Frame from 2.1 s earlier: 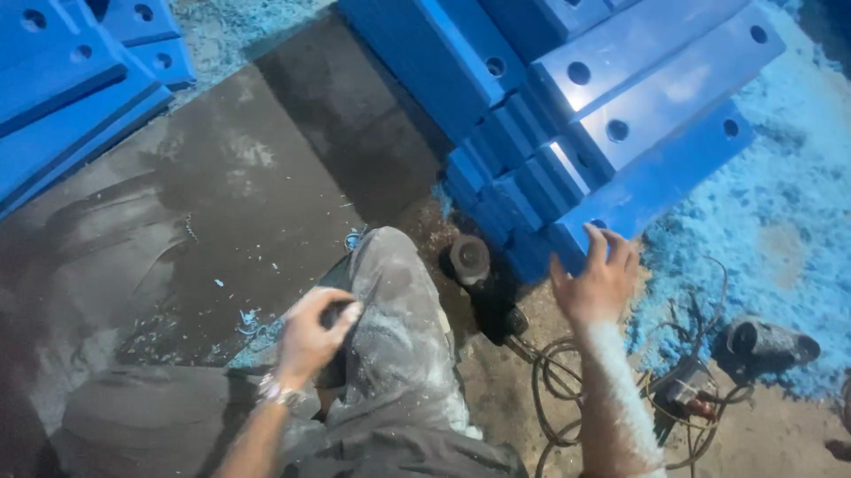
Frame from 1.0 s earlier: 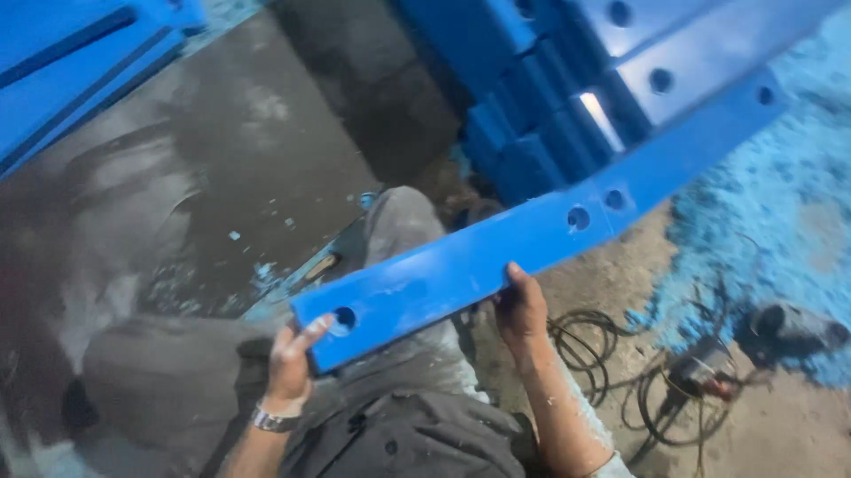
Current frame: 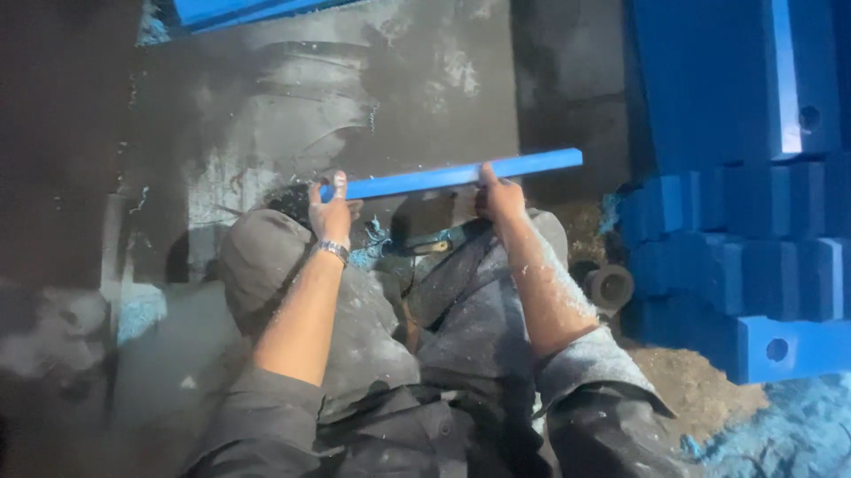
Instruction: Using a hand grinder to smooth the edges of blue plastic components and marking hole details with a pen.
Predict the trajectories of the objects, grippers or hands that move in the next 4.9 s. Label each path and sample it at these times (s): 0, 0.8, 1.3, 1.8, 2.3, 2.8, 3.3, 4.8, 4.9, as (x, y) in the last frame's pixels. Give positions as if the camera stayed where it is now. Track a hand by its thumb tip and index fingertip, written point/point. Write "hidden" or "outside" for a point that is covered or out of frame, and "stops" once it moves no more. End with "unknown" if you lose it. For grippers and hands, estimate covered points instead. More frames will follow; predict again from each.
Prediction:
corded angle grinder: (602, 295) (599, 315) (601, 296) (618, 233) (627, 216) (615, 217) (596, 218) (561, 228) (557, 226)
left hand: (340, 176)/(324, 180) (358, 185)/(306, 175) (373, 191)/(356, 176) (375, 190)/(356, 177) (371, 204)/(364, 187) (374, 205)/(365, 186) (369, 204)/(368, 185) (375, 205)/(368, 185) (376, 205)/(369, 185)
right hand: (483, 170)/(475, 184) (581, 338)/(623, 335) (580, 320)/(607, 313) (608, 256)/(621, 231) (604, 230)/(614, 214) (596, 221)/(614, 208) (571, 225)/(594, 209) (536, 236)/(557, 222) (530, 236)/(559, 219)

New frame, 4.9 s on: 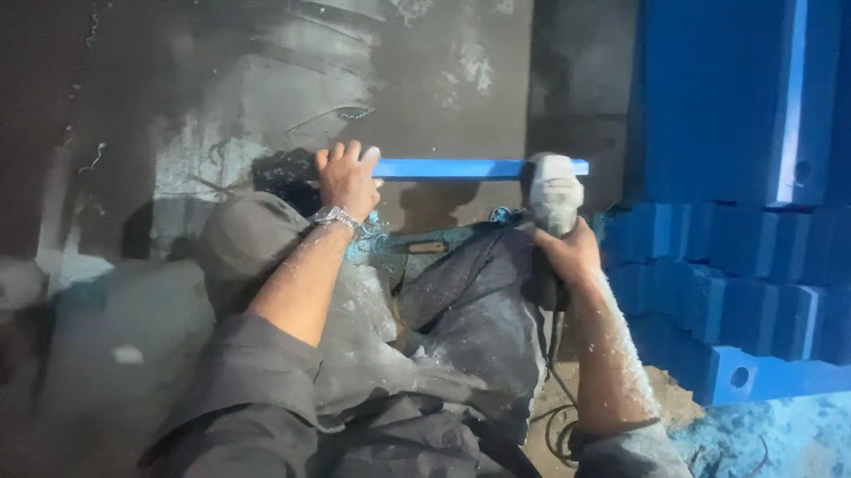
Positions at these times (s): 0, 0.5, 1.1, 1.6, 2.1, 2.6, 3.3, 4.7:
blue plastic bar with two holes: (461, 169) (462, 168) (461, 171) (500, 172) (520, 171) (518, 166) (504, 163) (435, 168)
corded angle grinder: (556, 223) (507, 216) (602, 248) (528, 227) (449, 224) (486, 223) (533, 228) (423, 269)
left hand: (379, 183)/(375, 160) (373, 178)/(375, 160) (358, 182)/(353, 163) (394, 193)/(391, 172) (402, 195)/(400, 169) (388, 194)/(398, 166) (405, 190)/(398, 170) (297, 204)/(316, 169)
right hand: (533, 230)/(559, 217) (486, 234)/(517, 210) (584, 250)/(592, 239) (508, 236)/(525, 221) (426, 246)/(462, 216) (464, 239)/(489, 214) (509, 236)/(528, 220) (406, 288)/(414, 251)

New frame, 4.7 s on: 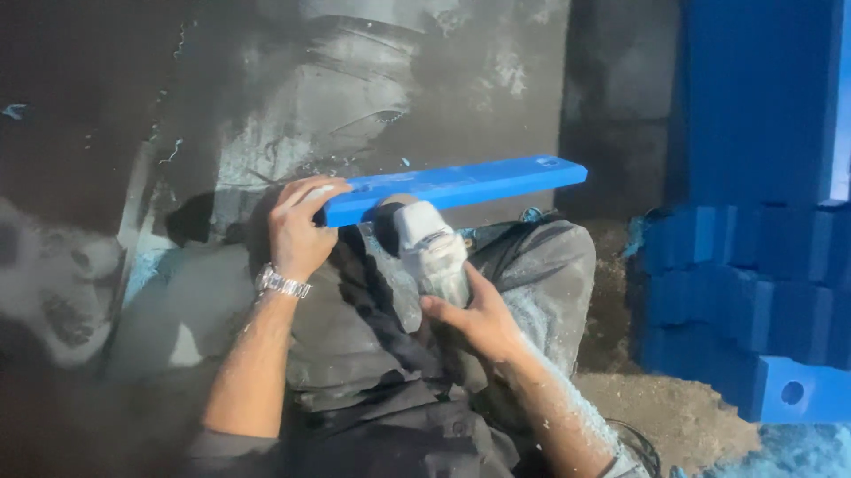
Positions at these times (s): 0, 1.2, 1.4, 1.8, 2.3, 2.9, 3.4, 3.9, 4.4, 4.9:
blue plastic bar with two holes: (459, 187) (490, 144) (514, 203) (501, 224) (501, 224) (500, 218) (501, 222) (501, 227) (498, 221) (503, 219)
corded angle grinder: (443, 285) (661, 287) (652, 333) (630, 399) (627, 407) (557, 399) (647, 411) (618, 406) (606, 402) (559, 401)
left hand: (328, 219)/(346, 188) (435, 162)/(458, 118) (495, 224)/(527, 195) (485, 283)/(508, 249) (507, 284)/(519, 254) (513, 283)/(522, 245) (499, 285)/(523, 254) (517, 281)/(525, 256) (523, 296)/(533, 260) (520, 283)/(533, 255)
right hand: (425, 302)/(436, 267) (657, 285)/(650, 270) (640, 346)/(642, 319) (591, 415)/(629, 373) (581, 419)/(624, 372) (515, 423)/(556, 363) (603, 426)/(645, 387) (571, 425)/(612, 377) (561, 427)/(603, 378) (524, 431)/(564, 367)

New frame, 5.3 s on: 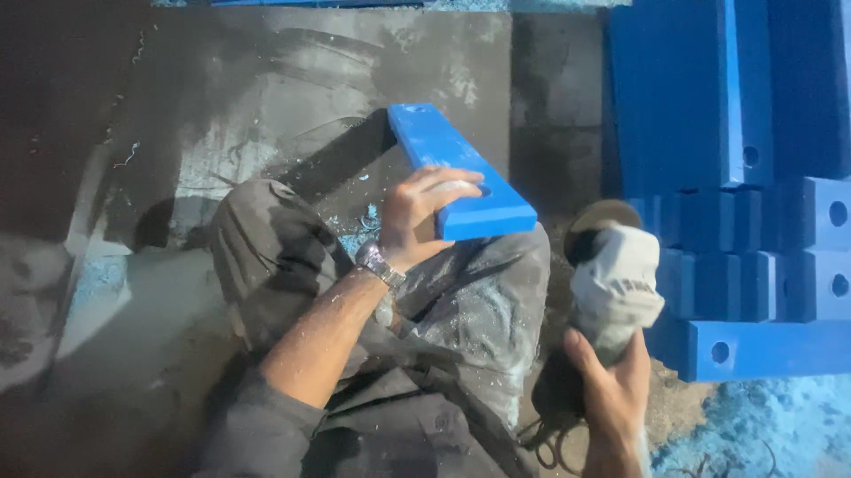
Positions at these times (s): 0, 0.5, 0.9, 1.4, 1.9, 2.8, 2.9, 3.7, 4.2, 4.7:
blue plastic bar with two holes: (452, 165) (456, 164) (457, 159) (459, 152) (457, 144) (412, 134) (412, 136) (415, 146) stops
corded angle grinder: (598, 319) (508, 363) (513, 352) (615, 352) (615, 340) (585, 206) (584, 204) (581, 189) (580, 180) (489, 186)
left hand: (460, 230)/(475, 191) (465, 220)/(480, 212) (468, 218)/(478, 210) (480, 214)/(477, 187) (449, 147)/(457, 129) (451, 152)/(450, 134) (423, 153)/(419, 128) (376, 164)/(374, 140) stops
right hand: (571, 335)/(601, 301) (485, 404)/(511, 343) (491, 392)/(518, 335) (591, 364)/(608, 339) (597, 349)/(616, 327) (564, 209)/(585, 201) (563, 206)/(582, 199) (562, 193)/(579, 182) (560, 187)/(579, 176) (474, 207)/(505, 186)

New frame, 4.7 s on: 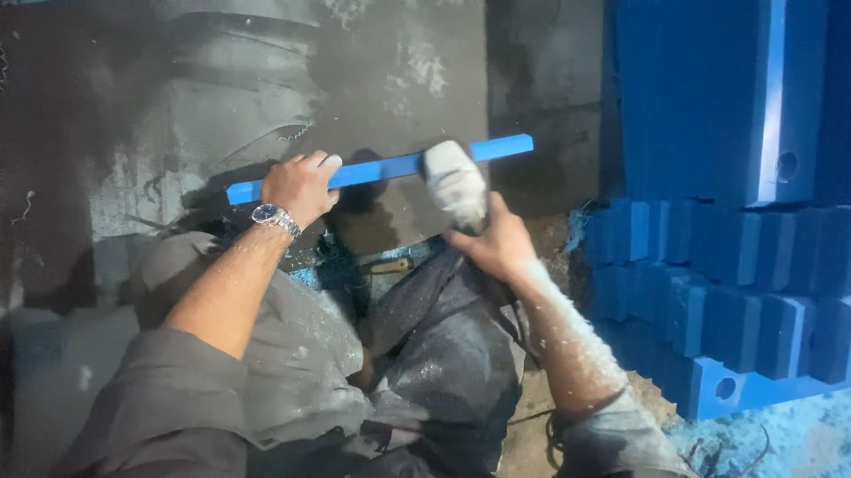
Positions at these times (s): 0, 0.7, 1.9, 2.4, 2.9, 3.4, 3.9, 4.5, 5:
blue plastic bar with two holes: (382, 169) (382, 171) (446, 170) (454, 169) (452, 169) (461, 159) stops
corded angle grinder: (465, 210) (467, 211) (532, 223) (457, 226) (524, 218) (474, 222) (401, 232) (392, 233) (405, 234)
left hand: (336, 193)/(334, 170) (339, 195)/(337, 170) (354, 196)/(349, 173) (338, 193)/(337, 175) (340, 196)/(340, 175) (345, 196)/(351, 173) stops
right hand: (450, 236)/(484, 205) (454, 237)/(487, 202) (510, 229)/(529, 215) (434, 247)/(472, 214) (506, 225)/(525, 210) (449, 233)/(477, 208) (379, 260)/(417, 223) (371, 261)/(406, 218) (382, 259)/(412, 225)

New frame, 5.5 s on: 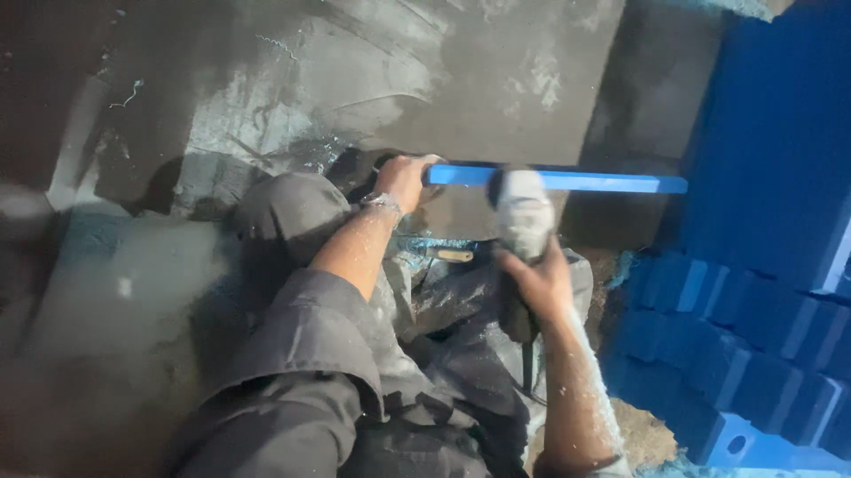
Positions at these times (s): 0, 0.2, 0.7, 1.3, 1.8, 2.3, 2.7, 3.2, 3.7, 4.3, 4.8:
blue plastic bar with two holes: (556, 179) (555, 183) (566, 189) (556, 188) (509, 171) (479, 169) (478, 171) (482, 157) (550, 110) (644, 244) (621, 244)
corded angle grinder: (523, 242) (537, 251) (481, 251) (642, 258) (587, 270) (546, 241) (583, 237) (663, 290) (652, 353) (682, 395) (685, 418)
left hand: (432, 183)/(443, 163) (439, 185)/(445, 169) (436, 185)/(452, 166) (436, 188)/(447, 165) (398, 170)/(406, 146) (417, 173)/(420, 160) (416, 181)/(420, 160) (378, 156)/(377, 134) (473, 112)/(500, 51) (620, 286)/(671, 263) (597, 289)/(656, 261)
right hand: (500, 253)/(524, 228) (516, 261)/(536, 241) (461, 266)/(482, 244) (628, 251)/(627, 247) (574, 273)/(581, 258) (529, 249)/(548, 231) (569, 240)/(574, 227) (656, 286)/(658, 275) (645, 352)/(649, 333) (654, 411)/(678, 372) (649, 431)/(677, 386)

